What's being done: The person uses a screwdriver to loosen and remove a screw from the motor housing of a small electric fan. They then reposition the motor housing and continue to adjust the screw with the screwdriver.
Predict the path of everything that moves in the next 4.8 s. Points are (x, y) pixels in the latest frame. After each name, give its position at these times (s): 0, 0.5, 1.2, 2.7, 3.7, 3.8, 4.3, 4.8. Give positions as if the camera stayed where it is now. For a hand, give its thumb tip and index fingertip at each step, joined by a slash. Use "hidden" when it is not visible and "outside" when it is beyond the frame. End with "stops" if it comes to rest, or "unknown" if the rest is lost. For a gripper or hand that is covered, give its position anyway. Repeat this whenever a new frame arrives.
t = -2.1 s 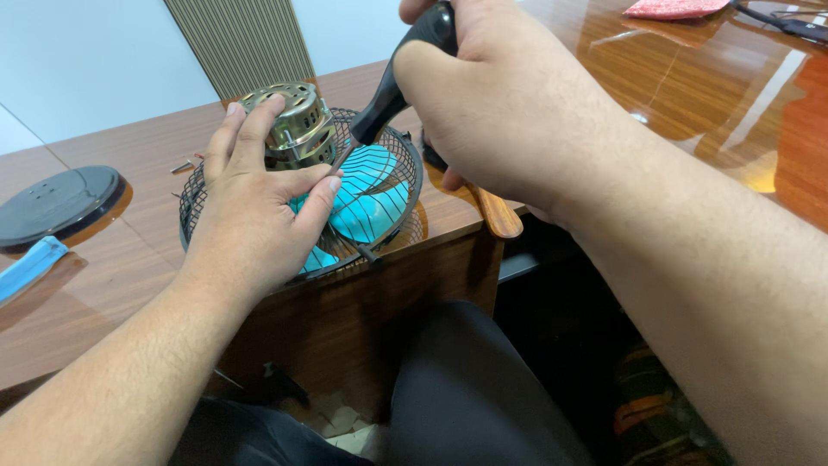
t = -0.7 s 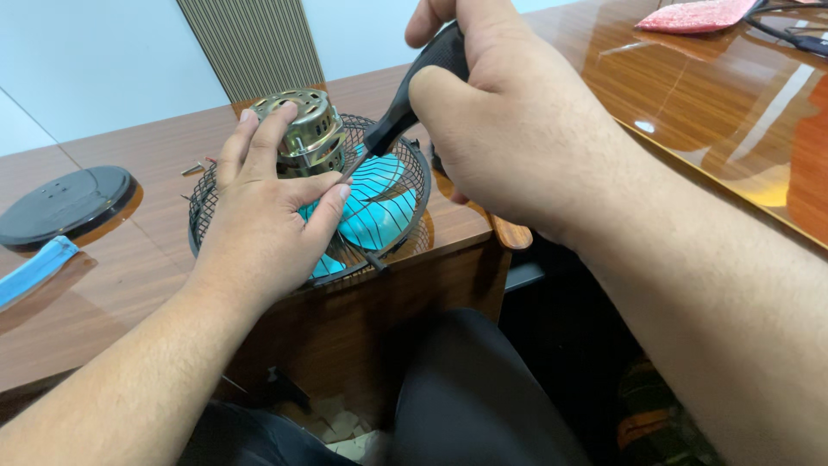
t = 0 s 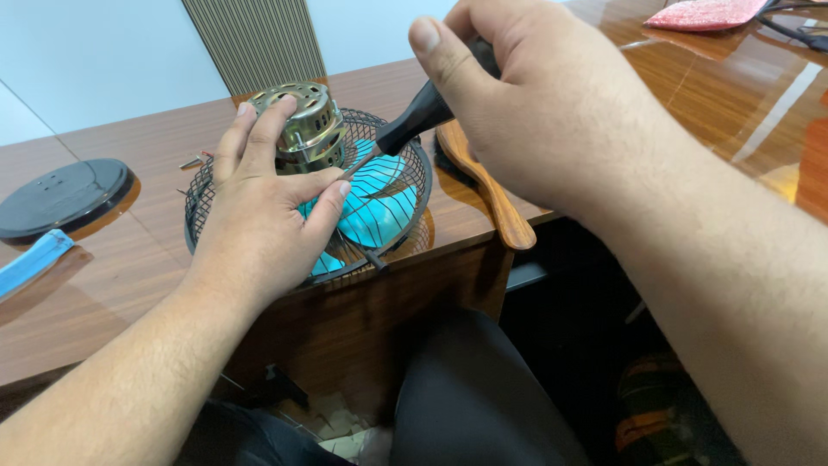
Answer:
right hand: (425, 49)/(439, 57) (432, 63)/(437, 75) (445, 93)/(432, 61) (434, 70)/(443, 85) (441, 76)/(440, 83) (444, 94)/(431, 62) (442, 89)/(432, 62) (446, 97)/(429, 59)

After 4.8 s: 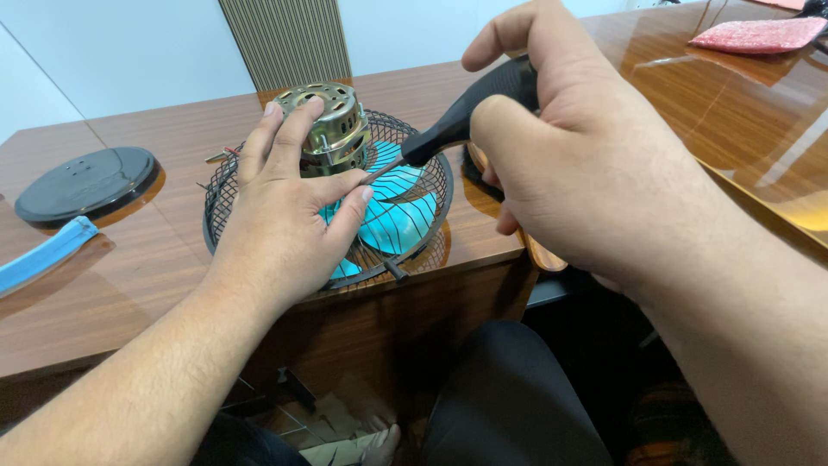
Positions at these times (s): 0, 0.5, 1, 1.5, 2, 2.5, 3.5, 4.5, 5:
right hand: (484, 108)/(468, 68) (488, 118)/(479, 67) (483, 117)/(466, 70) (470, 104)/(469, 86) (469, 94)/(466, 84) (472, 101)/(470, 98) (471, 104)/(469, 108) (458, 100)/(463, 110) (467, 126)/(466, 102)

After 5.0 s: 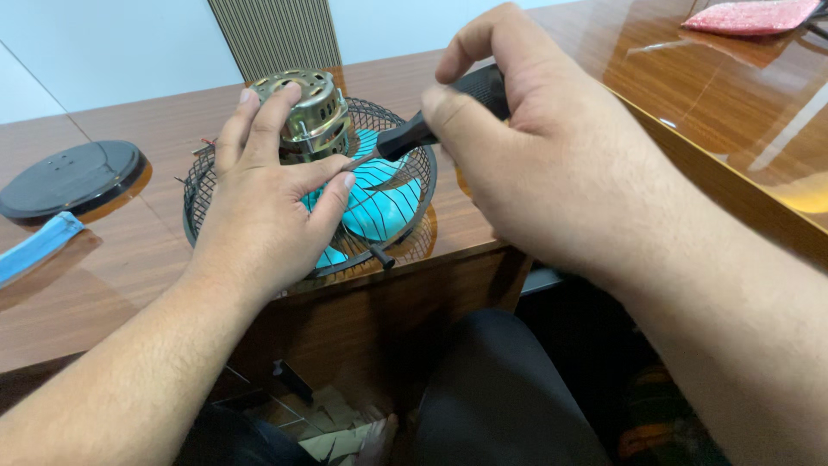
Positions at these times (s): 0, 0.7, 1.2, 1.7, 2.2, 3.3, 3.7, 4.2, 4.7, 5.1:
black-handled screwdriver: (419, 129) (418, 126) (415, 130) (422, 135) (419, 134) (415, 129) (410, 129) (405, 131) (405, 138) (410, 140)
right hand: (446, 108)/(446, 84) (451, 100)/(443, 74) (444, 106)/(440, 77) (449, 93)/(450, 90) (440, 99)/(441, 96) (445, 107)/(442, 75) (424, 87)/(427, 86) (408, 84)/(427, 87) (433, 110)/(441, 98) (442, 131)/(438, 93)

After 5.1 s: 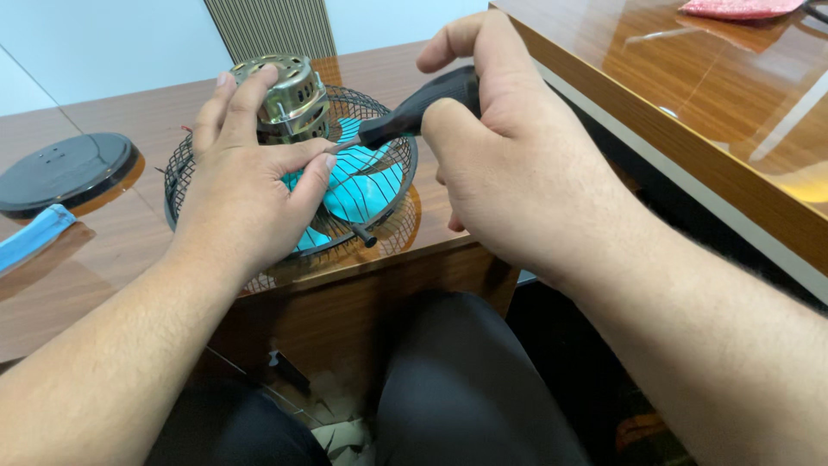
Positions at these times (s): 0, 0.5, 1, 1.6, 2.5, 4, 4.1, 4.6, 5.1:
left hand: (326, 167)/(333, 158) (326, 167)/(333, 159) (326, 168)/(336, 157) (325, 169)/(336, 156) (326, 168)/(334, 158) (320, 164)/(322, 154) stops
right hand: (431, 111)/(427, 73) (435, 126)/(429, 68) (442, 127)/(437, 68) (435, 132)/(440, 67) (438, 121)/(426, 77) (409, 77)/(411, 88) (409, 68)/(404, 86) (409, 78)/(409, 73) (391, 76)/(396, 58)

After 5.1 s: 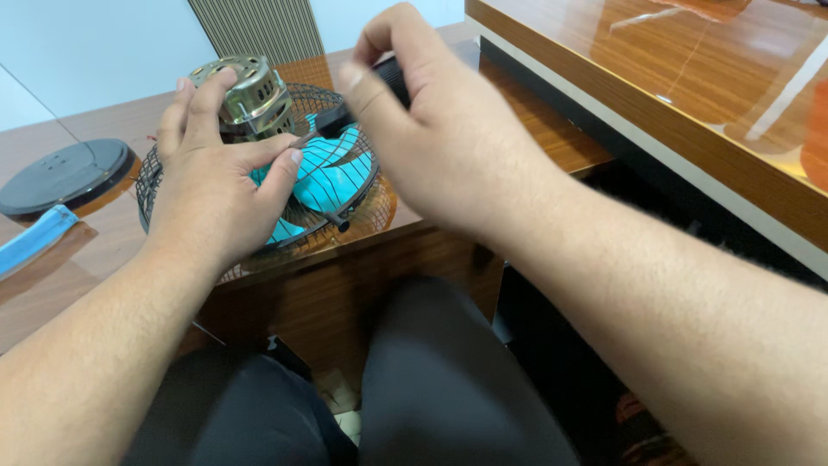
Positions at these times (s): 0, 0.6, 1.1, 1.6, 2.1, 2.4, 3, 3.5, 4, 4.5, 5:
black-handled screwdriver: (352, 110) (350, 115) (351, 110) (353, 110) (357, 112) (361, 120) (362, 123) (359, 120) (359, 118) (360, 120) (358, 114)
right hand: (349, 73)/(354, 55) (352, 78)/(363, 64) (380, 120)/(374, 74) (388, 102)/(376, 55) (385, 101)/(378, 63) (380, 76)/(385, 91) (374, 76)/(374, 80) (382, 85)/(376, 67) (381, 77)/(373, 60) (374, 66)/(373, 74) (376, 97)/(386, 72)

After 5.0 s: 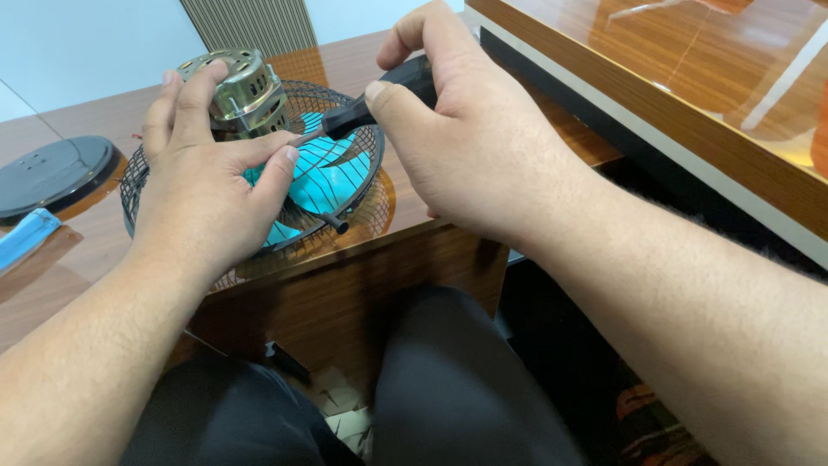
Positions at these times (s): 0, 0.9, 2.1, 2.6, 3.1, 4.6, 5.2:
right hand: (378, 94)/(388, 68) (391, 89)/(382, 69) (373, 80)/(387, 44) (406, 103)/(391, 47) (399, 100)/(387, 38) (385, 69)/(393, 88) (378, 76)/(386, 89)

